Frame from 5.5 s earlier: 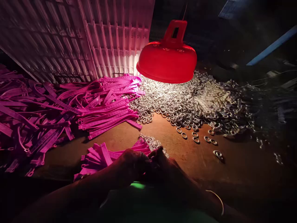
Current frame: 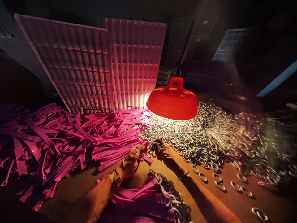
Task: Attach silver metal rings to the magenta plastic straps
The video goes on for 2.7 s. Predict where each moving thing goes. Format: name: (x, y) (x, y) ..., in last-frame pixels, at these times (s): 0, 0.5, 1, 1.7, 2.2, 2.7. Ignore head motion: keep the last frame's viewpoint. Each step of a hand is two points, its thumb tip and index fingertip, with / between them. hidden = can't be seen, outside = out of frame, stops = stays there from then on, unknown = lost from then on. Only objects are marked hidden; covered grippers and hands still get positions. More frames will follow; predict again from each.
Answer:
magenta plastic strap: hidden (136, 173) (136, 177) (143, 173) (149, 170) (158, 212)
silver metal ring: hidden hidden (154, 153) (153, 154) (157, 173) (166, 208)

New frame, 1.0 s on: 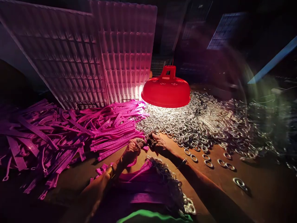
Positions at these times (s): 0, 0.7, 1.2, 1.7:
magenta plastic strap: (133, 162) (139, 158) (144, 154) (153, 187)
silver metal ring: (149, 141) (149, 142) (152, 156) (160, 184)
right hand: (150, 144)/(147, 143) (150, 145)/(148, 144) (148, 165)/(146, 158) (157, 199)/(153, 189)

